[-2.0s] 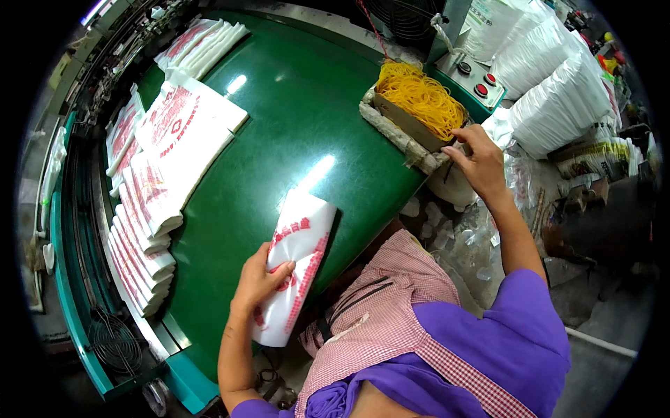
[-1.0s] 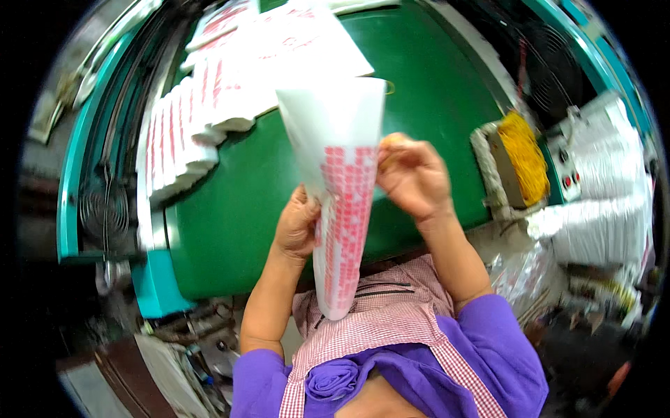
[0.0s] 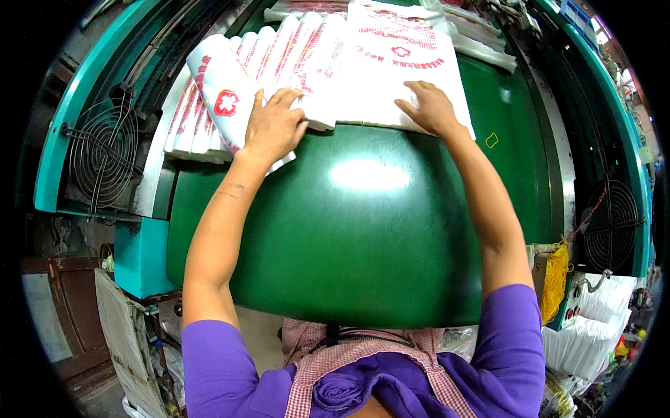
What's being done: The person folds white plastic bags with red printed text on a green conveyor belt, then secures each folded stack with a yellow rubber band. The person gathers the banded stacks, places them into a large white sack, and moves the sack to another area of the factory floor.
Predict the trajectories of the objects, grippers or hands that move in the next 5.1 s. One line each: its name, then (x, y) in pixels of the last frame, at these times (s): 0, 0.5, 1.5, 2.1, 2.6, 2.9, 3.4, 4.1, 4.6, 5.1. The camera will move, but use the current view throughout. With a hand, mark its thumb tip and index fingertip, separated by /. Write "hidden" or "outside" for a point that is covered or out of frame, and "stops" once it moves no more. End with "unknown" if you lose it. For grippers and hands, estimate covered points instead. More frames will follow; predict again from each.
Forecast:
white bag stack with red print: (232, 99) (231, 152) stops
white bag stack with red print: (398, 68) (422, 194) (418, 238) (419, 252) (414, 237) (419, 234) (418, 232) (406, 266) (411, 256) (412, 279)
white plastic handle cutout: hidden hidden (531, 324) (534, 349) hidden hidden hidden hidden hidden hidden
left hand: (302, 126)/(300, 117) (363, 213)/(376, 194) (361, 301)/(375, 292) (314, 308)/(332, 303) (372, 302)/(394, 295) (393, 293)/(411, 288) (394, 285)/(411, 268) (372, 284)/(391, 275) (380, 277)/(389, 259) (392, 291)/(396, 277)
right hand: (405, 100)/(414, 90) (398, 288)/(408, 244) (529, 327)/(533, 325) (451, 327)/(447, 315) (403, 283)/(410, 268) (430, 262)/(433, 237) (425, 300)/(437, 269) (454, 286)/(435, 279) (455, 275)/(446, 261) (459, 304)/(453, 276)

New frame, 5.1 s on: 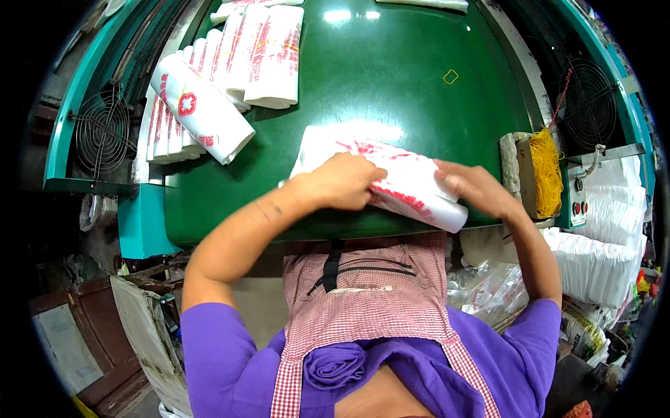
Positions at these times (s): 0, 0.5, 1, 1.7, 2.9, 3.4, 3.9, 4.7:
white bag stack with red print: (201, 109) (201, 109) (201, 109) (201, 109) (233, 102) (238, 128) (226, 130) (214, 110)
white bag stack with red print: (382, 178) (377, 186) (367, 191) (319, 177) (351, 58) (309, 78) (294, 72) (301, 31)
yellow rubber band: (450, 76) (450, 76) (421, 88) hidden hidden hidden hidden (297, 8)
left hand: (370, 199)/(372, 186) (358, 179)/(359, 151) (354, 205)/(349, 175) (315, 176)/(307, 137) (250, 66)/(227, 61) (252, 89)/(235, 83) (226, 86)/(203, 78) (316, 87)/(309, 85)
right hand: (442, 203)/(433, 180) (413, 164)/(421, 159) (421, 94)/(423, 92) (405, 204)/(394, 202) (327, 41)/(355, 18) (278, 66)/(297, 27) (269, 67)/(295, 29) (415, 8)/(419, 3)

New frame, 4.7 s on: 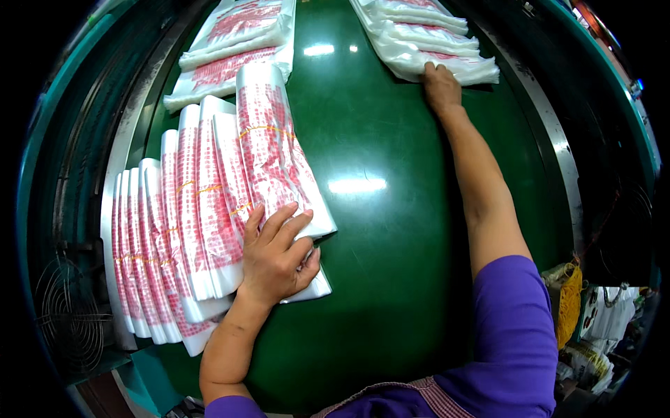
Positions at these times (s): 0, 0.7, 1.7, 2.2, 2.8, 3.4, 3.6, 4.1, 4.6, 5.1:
white bag stack with red print: (427, 40) (427, 40) (437, 263) (404, 314) (502, 340) (433, 218) (428, 225) (425, 203) (410, 215) (443, 285)
white bag stack with red print: (440, 65) (462, 116) (387, 379) (370, 398) (477, 408) (449, 292) hidden hidden hidden hidden
white plastic handle cutout: hidden hidden hidden hidden hidden hidden hidden (430, 401) (563, 320) hidden
left hand: (314, 251)/(305, 250) (313, 233)/(311, 228) (352, 389)/(349, 358) (365, 392)/(355, 366) outside/(389, 414) (369, 303)/(370, 272) (361, 279)/(358, 247) (354, 275)/(343, 236) (344, 348)/(325, 318) (325, 379)/(345, 364)
right hand: (425, 76)/(428, 69) (457, 130)/(457, 126) (449, 327)/(470, 281) (393, 384)/(406, 361) (491, 399)/(488, 376) (483, 189)/(482, 152) (443, 329)/(462, 302) (468, 398)/(464, 386) (566, 322)/(573, 317) (478, 371)/(496, 351)

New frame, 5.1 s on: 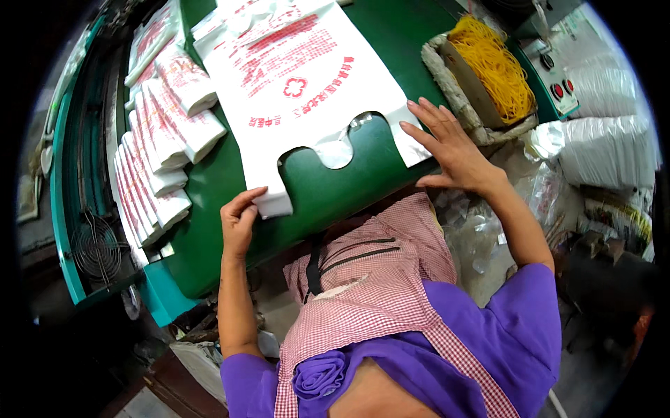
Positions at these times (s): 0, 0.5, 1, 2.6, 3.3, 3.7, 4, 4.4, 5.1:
white bag stack with red print: (304, 89) (304, 127) (307, 130) (327, 158) (344, 171) (342, 218) (302, 128) (260, 140) (276, 183)
yellow rubber band: hidden hidden hidden hidden hidden (514, 41) (451, 75) (286, 197) (284, 198)
left hand: (253, 212)/(264, 192) (275, 208)/(275, 198) (320, 214)/(334, 190) (294, 179)/(304, 162) (333, 185)/(323, 145) (324, 233)/(321, 207) (264, 165)/(267, 131) (248, 199)/(256, 161) (248, 182)/(244, 143)
right hand: (429, 180)/(409, 131) (424, 172)/(405, 169) (333, 166)/(331, 149) (399, 147)/(373, 145) (465, 47)/(467, 42) (509, 27)/(512, 32) (301, 139)/(288, 124) (277, 148)/(276, 159) (345, 243)/(309, 240)

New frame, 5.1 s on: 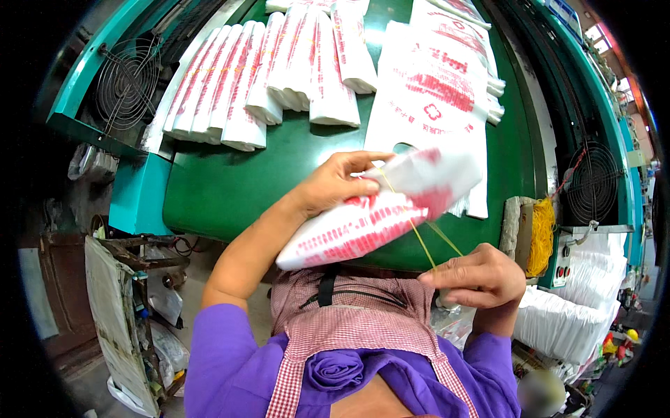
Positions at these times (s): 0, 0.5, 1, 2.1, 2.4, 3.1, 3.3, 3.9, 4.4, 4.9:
white bag stack with red print: (379, 207) (410, 76) (355, 60) (365, 57) stops
white bag stack with red print: (431, 104) (431, 104) (425, 96) (451, 190) (461, 202) (471, 198) (466, 197) (452, 205) (467, 194) (461, 183)
yellow rubber band: (424, 238) (390, 106) (362, 36) hidden hidden hidden hidden hidden hidden hidden
left hand: (377, 192)/(393, 159) (377, 111)/(383, 77) (344, 94)/(363, 76) (376, 262)/(405, 243) (324, 250)/(355, 234) (377, 239)/(410, 226) (387, 248)/(412, 236) (386, 266)/(417, 258) (424, 190)/(427, 173) (404, 196)/(417, 187)
right hand: (449, 299)/(429, 283) (401, 64)/(417, 48) (443, 166)/(451, 147) (551, 297)/(560, 297) (461, 277)/(463, 250) (411, 229)/(418, 217) (423, 218)/(434, 193) (418, 235)/(424, 203) (426, 241)/(438, 207) (473, 248)/(453, 231)

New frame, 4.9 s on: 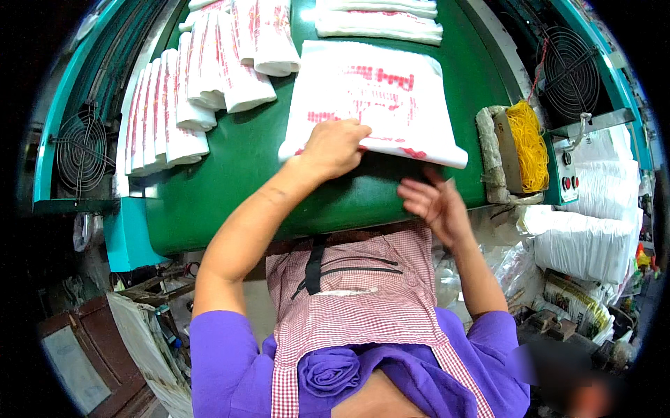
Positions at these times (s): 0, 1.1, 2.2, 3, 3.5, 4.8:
white bag stack with red print: (180, 125) (180, 125) (180, 125) (180, 125) (180, 125) (194, 116)
white bag stack with red print: (274, 37) (274, 37) (274, 37) (274, 37) (274, 37) (263, 68)
white bag stack with red print: (372, 107) (377, 169) (383, 168) (332, 169) (328, 38) (284, 68)
bunch of banded bag bundles: (191, 94) (191, 94) (191, 94) (191, 94) (191, 94) (209, 97)
yellow rubber band: hidden hidden (526, 126) (370, 184) (317, 29) hidden
left hand: (352, 148)/(364, 135) (343, 203)/(348, 186) (355, 190)/(362, 156) (321, 154)/(322, 115) (232, 57)/(202, 53) (164, 103)/(157, 116)
right hand: (447, 179)/(422, 168) (411, 219)/(410, 192) (530, 130)/(527, 129) (406, 216)/(395, 193) (308, 20)/(329, 13) (250, 69)/(267, 30)

